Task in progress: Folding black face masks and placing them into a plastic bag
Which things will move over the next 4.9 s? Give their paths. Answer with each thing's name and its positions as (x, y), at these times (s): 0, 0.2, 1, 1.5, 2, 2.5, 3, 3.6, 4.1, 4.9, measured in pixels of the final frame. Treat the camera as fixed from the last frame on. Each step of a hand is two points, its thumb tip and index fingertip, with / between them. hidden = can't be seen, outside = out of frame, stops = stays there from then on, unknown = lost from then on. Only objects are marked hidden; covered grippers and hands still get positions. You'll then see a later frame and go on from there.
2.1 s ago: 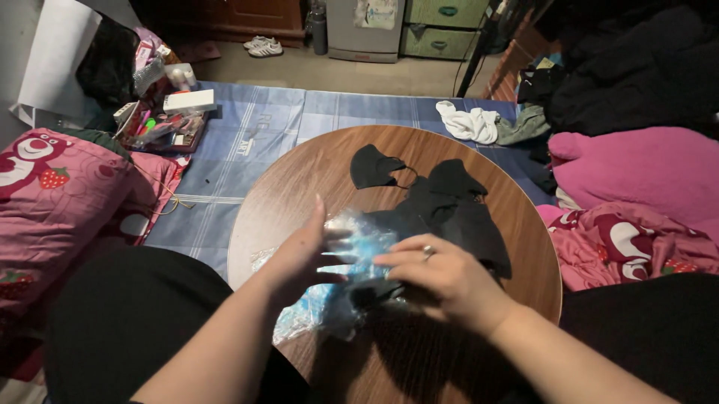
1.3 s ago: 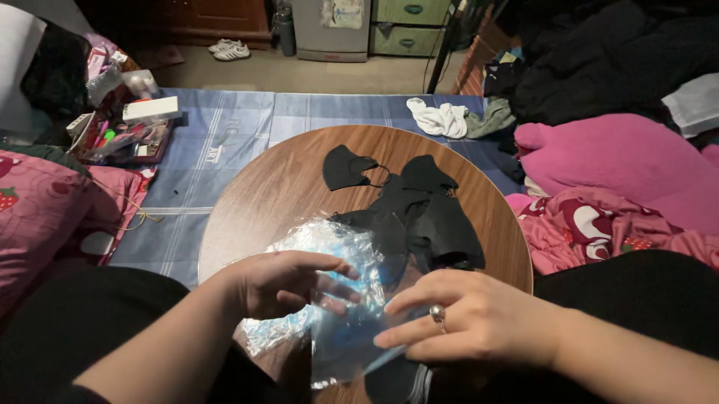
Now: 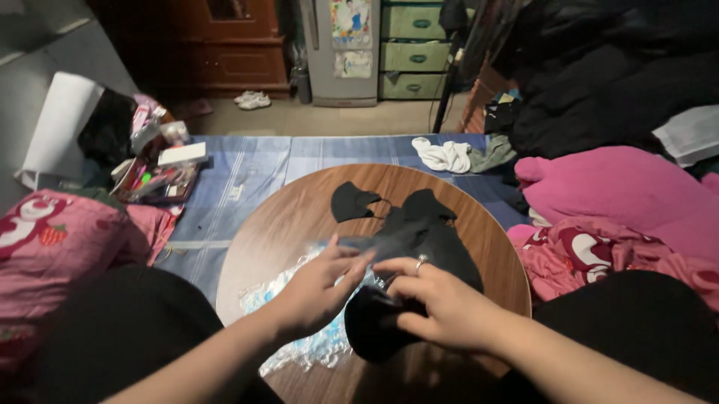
clear plastic bag: (376, 245) (385, 241) (408, 237) (412, 234) (412, 242) (417, 256) (404, 277) (407, 282) (391, 220) (391, 230)
stack of folded black masks: (380, 323) (378, 320) (436, 290) (436, 293) (436, 294) (433, 298) (387, 275) (390, 275) (389, 223) (385, 234)
left hand: (361, 271)/(373, 264) (358, 259)/(375, 250) (403, 281)/(420, 268) (409, 280)/(422, 266) (417, 289)/(435, 271) (447, 340)/(442, 290) (363, 234)/(362, 232) (385, 244)/(376, 248) (351, 219)/(358, 216) (352, 214)/(349, 230)
right hand: (402, 322)/(399, 309) (391, 314)/(398, 304) (441, 256)/(436, 265) (441, 252)/(435, 257) (433, 266)/(420, 261) (434, 261)/(431, 255) (415, 283)/(412, 262) (427, 258)/(419, 250) (423, 247)/(411, 237) (434, 250)/(429, 249)

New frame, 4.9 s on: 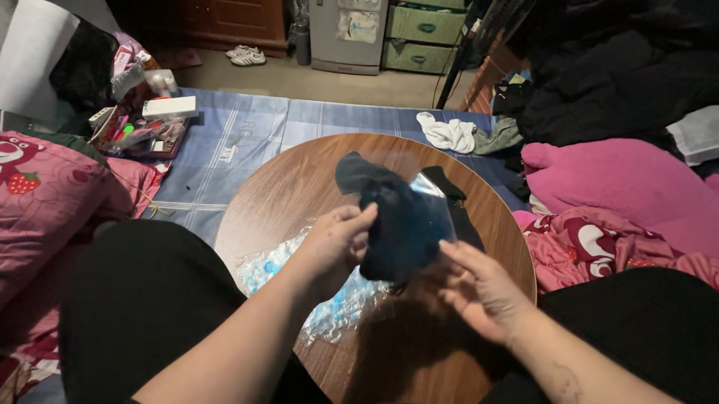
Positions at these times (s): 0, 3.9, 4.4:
bunch of black face masks: (467, 237) (467, 237) (437, 253)
left hand: (369, 208)/(365, 224) (314, 265)/(303, 270) (310, 275)/(309, 275)
right hand: (447, 249)/(442, 248) (566, 222)/(566, 230) (447, 254)/(467, 258)

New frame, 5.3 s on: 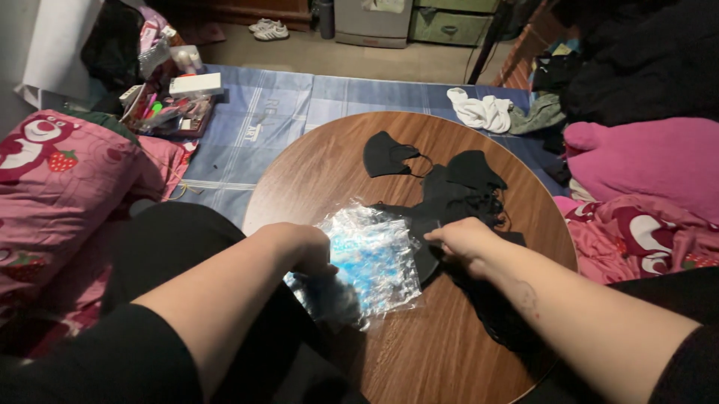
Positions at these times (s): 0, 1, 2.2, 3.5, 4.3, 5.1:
black face mask: (421, 241) (410, 234) (512, 256) (458, 265) (421, 216) (412, 216)
black face mask: hidden hidden hidden hidden (508, 251) (519, 231)
left hand: (332, 270)/(318, 267) (335, 268)/(320, 266) (334, 267)/(330, 263) (447, 221)/(450, 236) (414, 192)/(425, 201) (408, 191)/(418, 203)
right hand: (430, 240)/(438, 240) (399, 219)/(401, 228) (534, 256)/(544, 246) (442, 228)/(443, 191) (519, 222)/(532, 216) (534, 218)/(535, 217)

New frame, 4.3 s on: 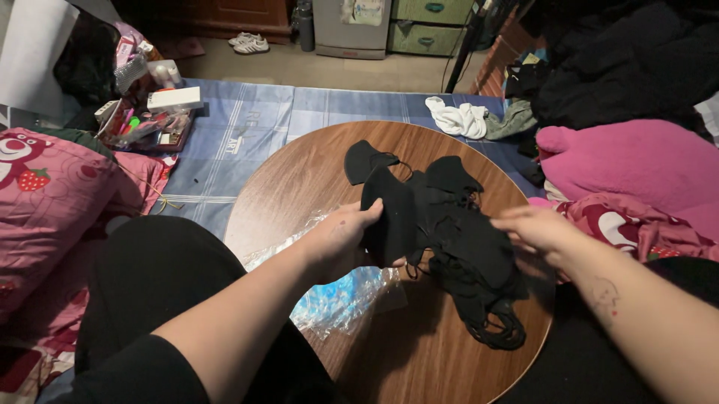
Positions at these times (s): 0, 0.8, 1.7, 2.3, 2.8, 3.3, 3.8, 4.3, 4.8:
black face mask: (483, 249) (492, 230) (396, 222) (393, 229) (390, 230) (393, 231) (396, 226) (395, 221) (393, 220)
black face mask: hidden hidden (452, 238) (459, 227) (428, 255) (435, 256) (427, 250) (427, 292) (433, 298)
left hand: (387, 195)/(399, 204) (381, 195)/(393, 206) (381, 201)/(389, 222) (385, 203)/(395, 224) (392, 207)/(401, 227) (395, 212)/(402, 233) (400, 214)/(403, 236) (390, 206)/(397, 222) (385, 199)/(395, 213)
right hand: (492, 221)/(504, 215) (505, 217)/(506, 215) (444, 211)/(473, 209) (456, 212)/(468, 208) (416, 236)/(428, 220) (421, 235)/(429, 226) (424, 233)/(423, 237) (414, 253)/(408, 222) (412, 260)/(437, 294)

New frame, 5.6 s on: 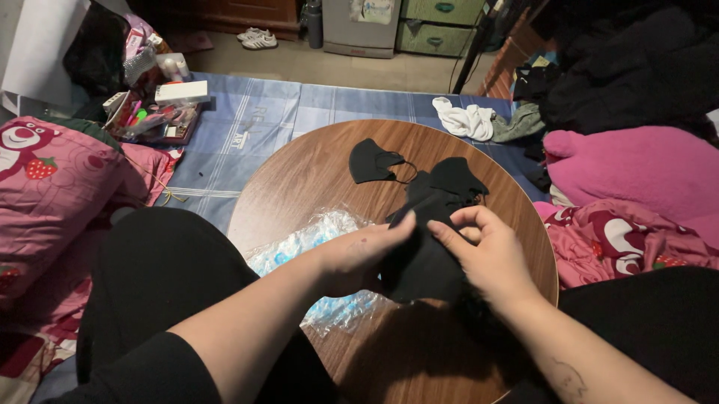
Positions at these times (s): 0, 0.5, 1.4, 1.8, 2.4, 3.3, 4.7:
black face mask: (410, 252) (416, 255) (417, 255) (416, 256) (382, 213) (385, 226) (405, 239)
black face mask: (427, 256) (429, 255) (428, 258) (427, 256) (389, 213) (388, 226) hidden
black face mask: hidden hidden hidden hidden (464, 225) (456, 225) (418, 234)
left hand: (421, 207)/(424, 234) (427, 243)/(430, 253) (424, 241)/(422, 259) (424, 235)/(422, 254) (371, 187)/(380, 206) (378, 203)/(386, 220) (406, 196)/(430, 228)
right hand: (430, 224)/(447, 222) (430, 226)/(452, 223) (433, 227)/(438, 228) (428, 232)/(436, 231) (434, 241)/(443, 247) (468, 254)/(461, 242) (418, 214)/(431, 201)

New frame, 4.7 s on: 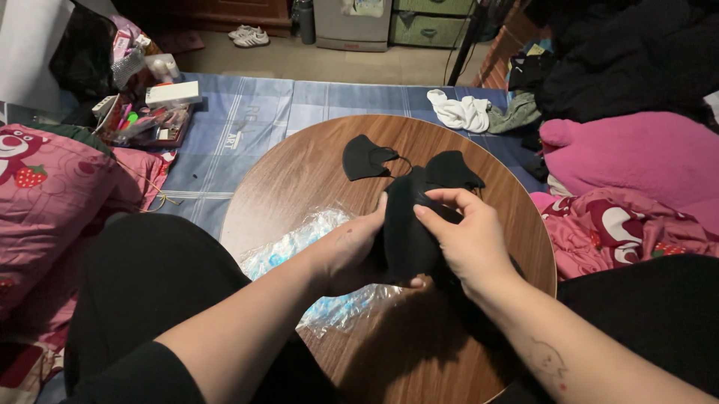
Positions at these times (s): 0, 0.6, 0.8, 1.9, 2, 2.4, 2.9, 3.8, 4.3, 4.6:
black face mask: (399, 236) (399, 235) (399, 235) (360, 206) (367, 208) (370, 210) (374, 212) (402, 234) stops
black face mask: (411, 230) (407, 231) (407, 232) (364, 206) (370, 209) (372, 210) (376, 212) hidden hidden hidden
black face mask: hidden hidden hidden (454, 228) (452, 228) (454, 225) (485, 195) (415, 226) stops
left hand: (398, 192)/(424, 223) (413, 206)/(418, 218) (412, 210)/(418, 221) (347, 183)/(363, 197) (352, 185)/(366, 201) (358, 187)/(371, 202) (366, 188)/(377, 207) (387, 167)/(423, 209) (416, 216)/(418, 227) (410, 216)/(414, 229)
right hand: (412, 210)/(425, 195) (409, 212)/(422, 200) (409, 213)/(422, 201) (448, 253)/(469, 224) (446, 260)/(466, 228) (456, 251)/(461, 239) (501, 193)/(504, 187) (431, 208)/(438, 209) (422, 212)/(428, 214) (428, 207)/(436, 197)

